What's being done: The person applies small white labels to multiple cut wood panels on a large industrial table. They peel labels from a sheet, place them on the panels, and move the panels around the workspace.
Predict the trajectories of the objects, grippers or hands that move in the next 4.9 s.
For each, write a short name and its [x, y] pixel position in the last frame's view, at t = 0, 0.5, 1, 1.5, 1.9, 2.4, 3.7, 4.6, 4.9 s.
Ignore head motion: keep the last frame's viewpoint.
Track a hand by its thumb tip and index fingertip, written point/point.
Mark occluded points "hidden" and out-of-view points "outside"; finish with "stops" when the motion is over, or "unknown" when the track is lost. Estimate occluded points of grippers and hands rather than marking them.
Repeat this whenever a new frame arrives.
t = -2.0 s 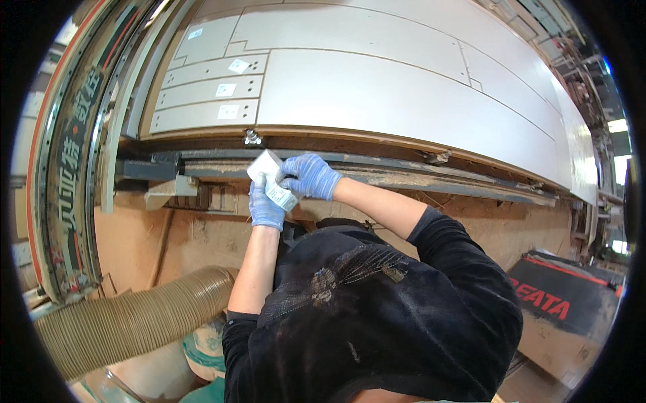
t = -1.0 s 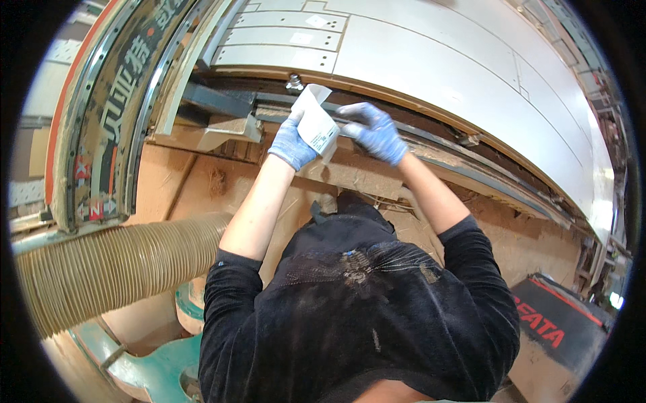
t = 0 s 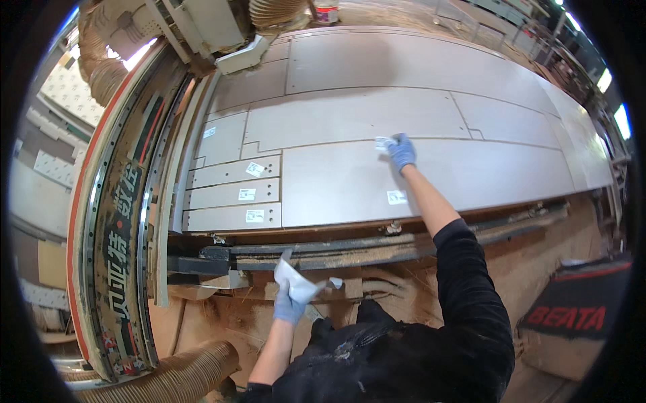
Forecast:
white label backing strip: [298, 282] [291, 302] [300, 290] [310, 332] [385, 326] [467, 337] [505, 215] [476, 180] [489, 170]
small white label: [385, 144] [390, 132] [403, 113] stops
small white label: hidden hidden hidden hidden hidden hidden [570, 260] [538, 215] [514, 206]
left hand: [283, 280]/[294, 273] [278, 301]/[283, 296] [295, 296]/[303, 289] [287, 303]/[292, 292] [356, 284]/[357, 272] [453, 270]/[453, 261] [434, 166]/[430, 162] [350, 129]/[353, 130] [465, 197]/[464, 186]
right hand: [388, 143]/[390, 138] [393, 124]/[399, 113] [316, 306]/[317, 286] [327, 367]/[332, 355] [417, 378]/[419, 373] [474, 386]/[475, 383] [555, 254]/[553, 249] [538, 205]/[536, 200] [531, 206]/[529, 190]

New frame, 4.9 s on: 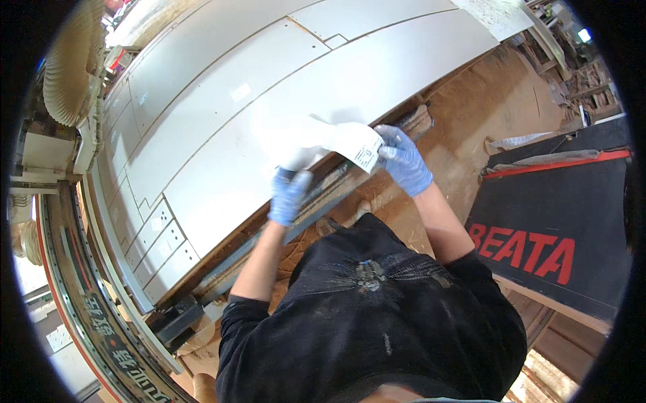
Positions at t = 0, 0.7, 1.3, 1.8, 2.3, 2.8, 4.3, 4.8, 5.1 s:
white label backing strip: [318, 134] [378, 126] [345, 136] [338, 106] [343, 129] [325, 124] [277, 195] [261, 195] [255, 209]
small white label: [367, 154] [405, 153] [362, 135] [351, 122] [364, 132] [338, 129] [276, 7] stops
left hand: [307, 172]/[305, 158] [392, 149]/[377, 129] [346, 142]/[335, 127] [332, 124]/[305, 116] [351, 131]/[317, 134] [321, 136]/[297, 132] [266, 200]/[265, 204] [258, 202]/[258, 205] [255, 216]/[252, 217]
right hand: [383, 151]/[378, 130] [414, 146]/[410, 135] [371, 126]/[367, 114] [356, 105]/[345, 96] [366, 122]/[349, 119] [344, 117]/[334, 118] [269, 38]/[268, 37] [252, 88]/[252, 79] [253, 85]/[253, 79]

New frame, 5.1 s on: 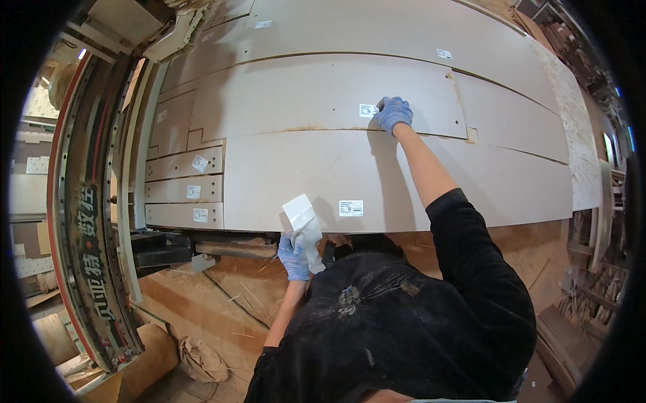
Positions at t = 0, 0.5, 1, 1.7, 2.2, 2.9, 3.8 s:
white label backing strip: [305, 230] [302, 220] [312, 212] [287, 176] [280, 155] [282, 149] [286, 155]
small white label: [368, 111] [367, 109] [488, 117] [485, 122] stops
small white label: [263, 24] [263, 24] [263, 24] [263, 24] [263, 24] [263, 26] [281, 56]
left hand: [301, 236]/[298, 233] [298, 227]/[294, 224] [303, 215]/[298, 213] [283, 164]/[277, 162] [281, 152]/[277, 151] stops
right hand: [379, 115]/[382, 108] [375, 108]/[380, 100] [491, 117]/[497, 114] [449, 93]/[448, 90] [296, 37]/[295, 33] [274, 23]/[272, 23] [301, 50]/[300, 50]

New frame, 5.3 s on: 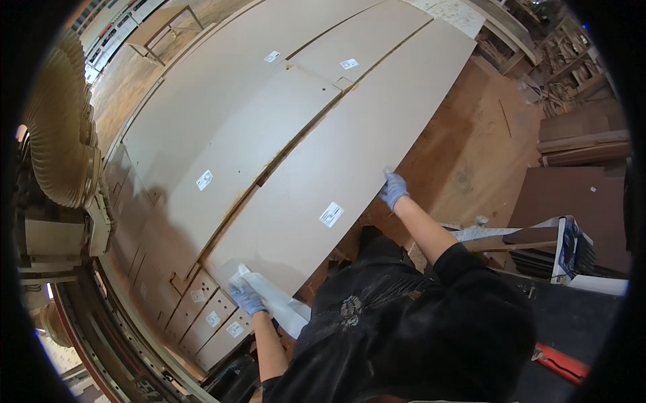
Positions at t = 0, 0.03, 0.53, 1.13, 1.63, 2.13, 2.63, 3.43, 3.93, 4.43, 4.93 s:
white label backing strip: [273, 297] [275, 296] [325, 243] [390, 168] [428, 93] [461, 66] [465, 41] [463, 21] [461, 8] [471, 23] [471, 29]
long narrow wood panel: [348, 171] [351, 170] [383, 126] [426, 76] [448, 40] [461, 25] [467, 15] [469, 4] outside stops
small white label: [331, 215] [335, 213] [386, 156] [430, 99] [453, 61] [469, 36] [473, 25] [472, 14] [467, 3] stops
left hand: [241, 277]/[232, 277] [245, 277]/[236, 277] [297, 226]/[296, 227] [363, 146]/[353, 152] [416, 88]/[410, 90] [447, 52]/[441, 54] [453, 32]/[449, 33] [454, 12]/[452, 15] outside [460, 17]/[458, 18] [466, 30]/[465, 30]
right hand: [384, 168]/[385, 171] [387, 166]/[387, 169] [417, 134]/[419, 133] [444, 94]/[442, 94] [486, 83]/[483, 84] [521, 93]/[519, 96] [508, 60]/[505, 63] [511, 57]/[510, 59] [503, 44]/[503, 45] [504, 46]/[504, 48] [512, 47]/[512, 50]

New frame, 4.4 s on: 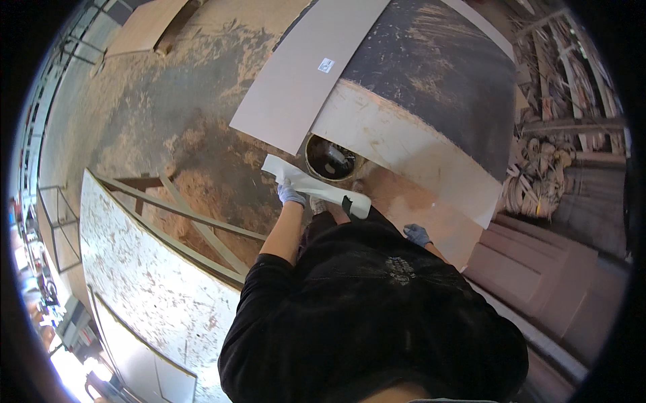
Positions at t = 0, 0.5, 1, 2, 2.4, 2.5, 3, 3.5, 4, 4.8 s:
white label backing strip: [315, 186] [332, 166] [333, 158] [336, 157] [327, 157] [327, 157] hidden hidden hidden hidden
left hand: [285, 176]/[285, 172] [321, 170]/[319, 170] [319, 162]/[319, 160] [332, 162]/[325, 156] [325, 214]/[317, 212] [319, 227]/[312, 224] [352, 304]/[351, 305] [375, 343]/[375, 342] [335, 374]/[335, 372] [296, 394]/[297, 392]
right hand: [404, 228]/[404, 227] [427, 229]/[427, 228] [427, 234]/[426, 232] [402, 253]/[402, 252] [393, 220]/[391, 219] [385, 205]/[382, 204] [321, 231]/[318, 230] [314, 335]/[312, 331] [269, 377]/[269, 373] outside

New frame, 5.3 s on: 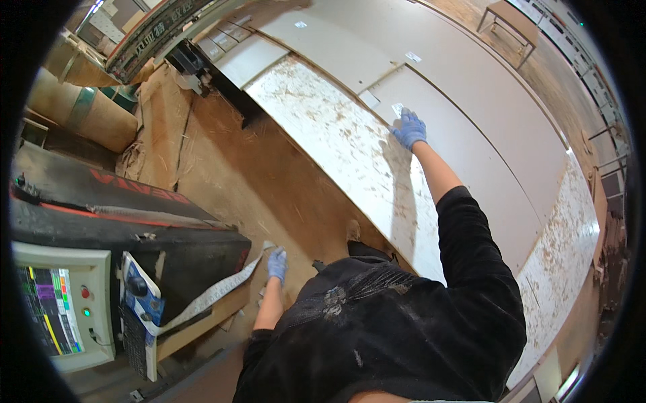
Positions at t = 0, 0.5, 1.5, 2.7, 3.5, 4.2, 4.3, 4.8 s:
notched wood panel with drilled holes: [325, 45] [325, 45] [326, 44] [429, 130] [451, 153] [431, 120] stops
squarish wood panel with dust streak: [250, 59] [250, 59] [250, 59] [250, 59] [250, 59] [264, 44] [262, 43] [273, 51]
small rectangular wood offcut: [369, 99] [368, 97] [348, 258] hidden hidden hidden hidden hidden
small white label: [301, 24] [301, 24] [302, 23] [404, 89] [468, 162] [449, 132] stops
left hand: [286, 255]/[283, 250] [270, 207]/[268, 203] [333, 63]/[336, 72] [353, 118]/[356, 127] [300, 107]/[284, 102] [260, 104]/[261, 109] [274, 109]/[274, 115] [237, 105]/[231, 97]
right hand: [391, 128]/[406, 109] [372, 109]/[378, 97] [354, 260]/[348, 257] [470, 216]/[464, 220] [478, 206]/[479, 205] [363, 122]/[365, 122] [336, 111]/[339, 113] [318, 100]/[321, 104]

